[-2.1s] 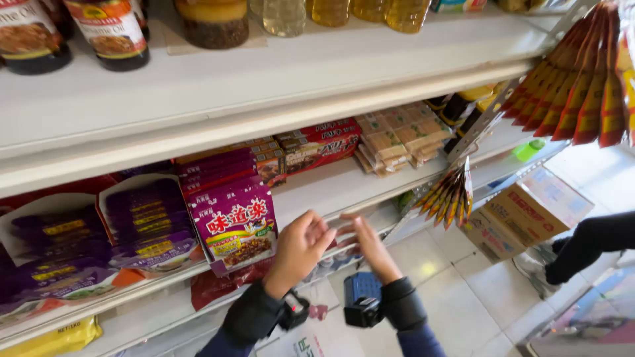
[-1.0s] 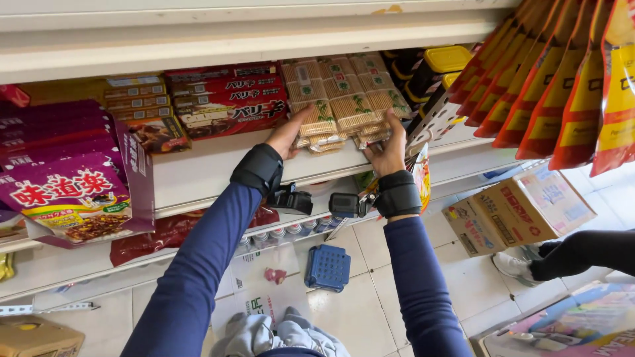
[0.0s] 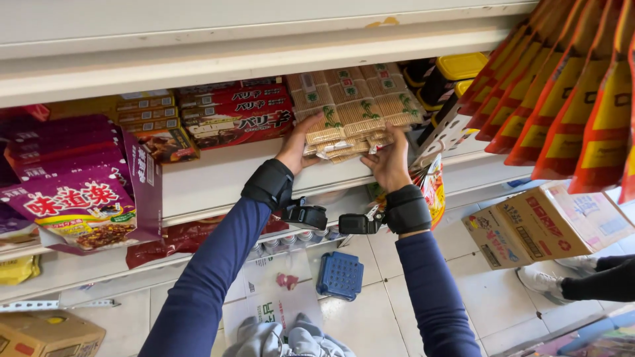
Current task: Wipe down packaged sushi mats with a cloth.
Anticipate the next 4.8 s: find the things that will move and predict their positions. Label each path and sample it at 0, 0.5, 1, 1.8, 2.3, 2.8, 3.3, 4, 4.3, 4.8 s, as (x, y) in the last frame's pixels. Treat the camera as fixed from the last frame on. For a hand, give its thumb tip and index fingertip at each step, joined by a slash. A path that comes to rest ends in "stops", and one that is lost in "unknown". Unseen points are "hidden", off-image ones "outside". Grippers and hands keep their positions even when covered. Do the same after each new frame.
stack of packaged bamboo sushi mats: (352, 107) (352, 111) (351, 117) (332, 122) (333, 126) (336, 130) (338, 154) (289, 224) (227, 255) (142, 267)
packaged sushi mat with barcode sticker: (316, 105) (315, 111) (312, 116) (288, 113) (288, 119) (289, 128) (288, 149) (233, 214) (171, 248) (96, 267)
packaged sushi mat with white top: (391, 95) (390, 98) (390, 104) (379, 116) (376, 123) (377, 128) (382, 154) (331, 229) (256, 259) (166, 258)
left hand: (317, 115)/(322, 118) (318, 120)/(323, 125) (317, 135)/(321, 143) (285, 136)/(292, 143) (293, 131)/(301, 137) (294, 148)/(304, 147) (294, 176)/(289, 161) (249, 253)/(241, 228) (201, 291)/(198, 257) (124, 320)/(136, 286)
right hand: (390, 126)/(373, 129) (388, 130)/(373, 135) (386, 150)/(369, 153) (409, 169)/(367, 167) (404, 156)/(373, 161) (399, 172)/(378, 169) (409, 205)/(390, 184) (377, 267)/(359, 237) (342, 294)/(327, 261) (272, 322)/(268, 293)

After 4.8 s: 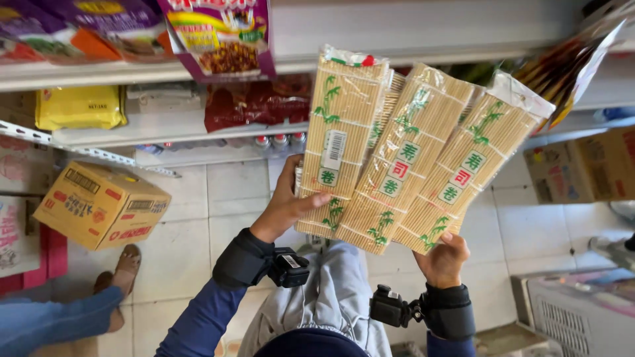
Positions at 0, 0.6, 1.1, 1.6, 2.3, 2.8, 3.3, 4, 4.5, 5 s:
stack of packaged bamboo sushi mats: (399, 161) (352, 145) (362, 159) (345, 162) (322, 175) (314, 174) (311, 172) (317, 177) stops
packaged sushi mat with barcode sticker: (339, 144) (301, 159) (315, 177) (312, 175) (296, 183) (295, 176) (296, 175) (300, 169) (316, 180) (326, 200)
packaged sushi mat with white top: (466, 167) (396, 148) (396, 160) (368, 161) (338, 173) (328, 172) (324, 171) (333, 172) stops
pink cloth with white and yellow flowers: (434, 199) (434, 199) (434, 199) (434, 199) (434, 199) (434, 199) (381, 183) (351, 174) (341, 187) (322, 218)
left hand: (326, 197)/(315, 160) (304, 193)/(298, 164) (321, 204)/(323, 181) (318, 196)/(317, 178) (301, 201)/(298, 189) (300, 188)/(290, 172) (311, 187)/(291, 168) (300, 178)/(292, 170) (306, 191)/(310, 175) (306, 207)/(320, 195)
right hand: (447, 233)/(432, 200) (394, 220)/(389, 200) (396, 216)/(390, 195) (371, 201)/(365, 183) (343, 195)/(339, 183) (338, 192)/(339, 185) (337, 177)/(334, 170) (354, 179)/(357, 164) (350, 197)/(347, 184) (319, 224)/(323, 213)

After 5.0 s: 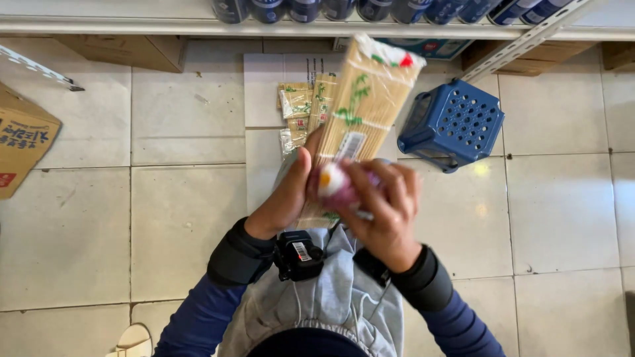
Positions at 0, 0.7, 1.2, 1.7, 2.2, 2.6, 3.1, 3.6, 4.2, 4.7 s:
packaged sushi mat with barcode sticker: (357, 129) (375, 161) (352, 148) (373, 154) (370, 156) (352, 178) (349, 199) (356, 183) (362, 205) (347, 186)
pink cloth with white and yellow flowers: (342, 184) (368, 191) (338, 218) (384, 167) (404, 184) (358, 203) (415, 154) (339, 208) (458, 134) (401, 166)
left hand: (295, 145)/(334, 118) (322, 182)/(348, 149) (316, 159)/(335, 130) (327, 154)/(360, 132) (347, 160)/(349, 129) (335, 172)/(367, 178) (338, 194)/(362, 183) (320, 177)/(347, 167) (335, 207)/(362, 196) (322, 183)/(348, 169)
right hand: (331, 202)/(345, 167) (356, 205)/(385, 176) (331, 228)/(344, 195) (365, 183)/(403, 151) (374, 193)/(421, 170) (338, 218)/(372, 178) (387, 162)/(432, 144) (327, 218)/(357, 183) (419, 140)/(462, 123) (375, 173)/(419, 148)

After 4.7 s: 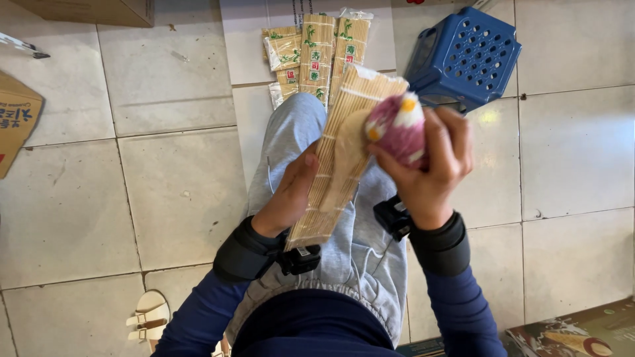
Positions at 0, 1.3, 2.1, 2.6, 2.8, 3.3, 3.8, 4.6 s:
packaged sushi mat with barcode sticker: (342, 157) (299, 114) (348, 214) (327, 160) (334, 150) (359, 165) (303, 103) (366, 97)
pink cloth with white and yellow flowers: (399, 129) (346, 222) (416, 126) (317, 218) (325, 201) (400, 134) (338, 205) (390, 195)
left hand: (314, 156)/(342, 137) (257, 117)/(277, 97) (356, 178)/(362, 158) (305, 156)/(333, 156) (291, 150)/(331, 139) (335, 164)/(359, 155) (271, 109)/(290, 89) (354, 179)/(348, 136)
right hand: (372, 141)/(421, 110) (333, 242)/(353, 192) (381, 148)/(429, 111) (305, 244)/(319, 192) (313, 231)/(328, 184) (388, 141)/(432, 116) (324, 228)/(340, 180) (394, 195)/(397, 167)

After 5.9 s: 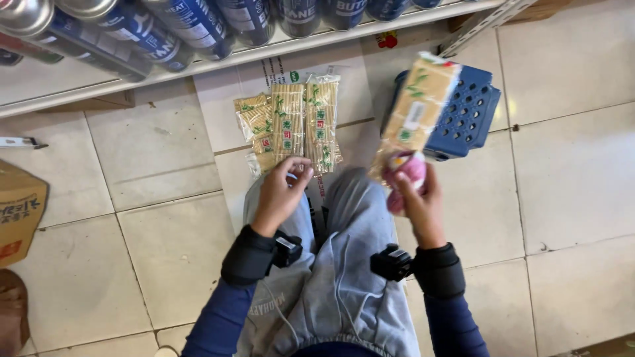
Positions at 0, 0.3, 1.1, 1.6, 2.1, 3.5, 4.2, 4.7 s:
packaged sushi mat with barcode sticker: (416, 115) (453, 94) (454, 89) (457, 120) stops
packaged sushi mat with white top: (320, 122) (320, 122) (335, 104) (338, 172) (329, 254) (311, 276) (312, 272) (295, 276)
pink cloth with white and yellow flowers: (405, 178) (436, 145) (437, 141) (401, 181) (362, 284) (343, 297) (348, 292) (348, 281)
left hand: (309, 169)/(308, 162) (321, 134)/(311, 132) (339, 112)/(320, 93) (346, 189)/(341, 166) (330, 280)/(323, 229) (286, 283)/(311, 244) (277, 274)/(309, 239) (238, 291)/(286, 242)
right hand: (396, 175)/(402, 162) (435, 135)/(440, 137) (427, 135)/(447, 133) (397, 180)/(413, 162) (347, 287)/(384, 268) (319, 298)/(356, 290) (322, 292)/(359, 286) (320, 284)/(354, 271)

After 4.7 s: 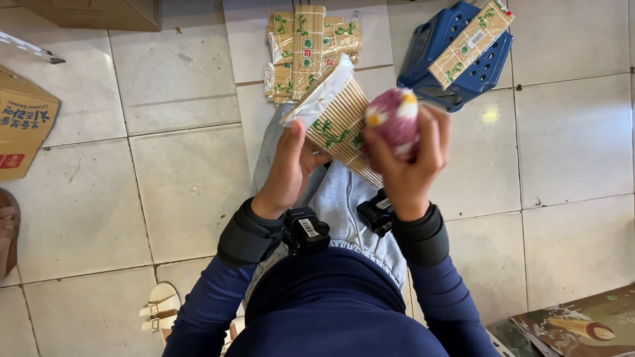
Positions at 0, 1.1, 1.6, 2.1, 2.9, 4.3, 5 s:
packaged sushi mat with white top: (342, 124) (347, 102) (347, 117) (327, 98) (307, 89) (388, 148) (371, 159)
pink cloth with white and yellow flowers: (393, 123) (401, 133) (457, 150) (415, 166) (371, 178) (358, 185) (383, 157)
left hand: (295, 120)/(333, 99) (260, 108)/(306, 83) (262, 110)/(295, 92) (339, 115)/(330, 95) (321, 107)/(314, 86) (352, 159)/(371, 150) (347, 157)/(370, 144)
right hand: (364, 133)/(401, 108) (379, 141)/(414, 124) (466, 161)/(481, 122) (385, 168)/(430, 148) (360, 185)/(386, 157) (350, 207)/(366, 159) (366, 165)/(402, 139)

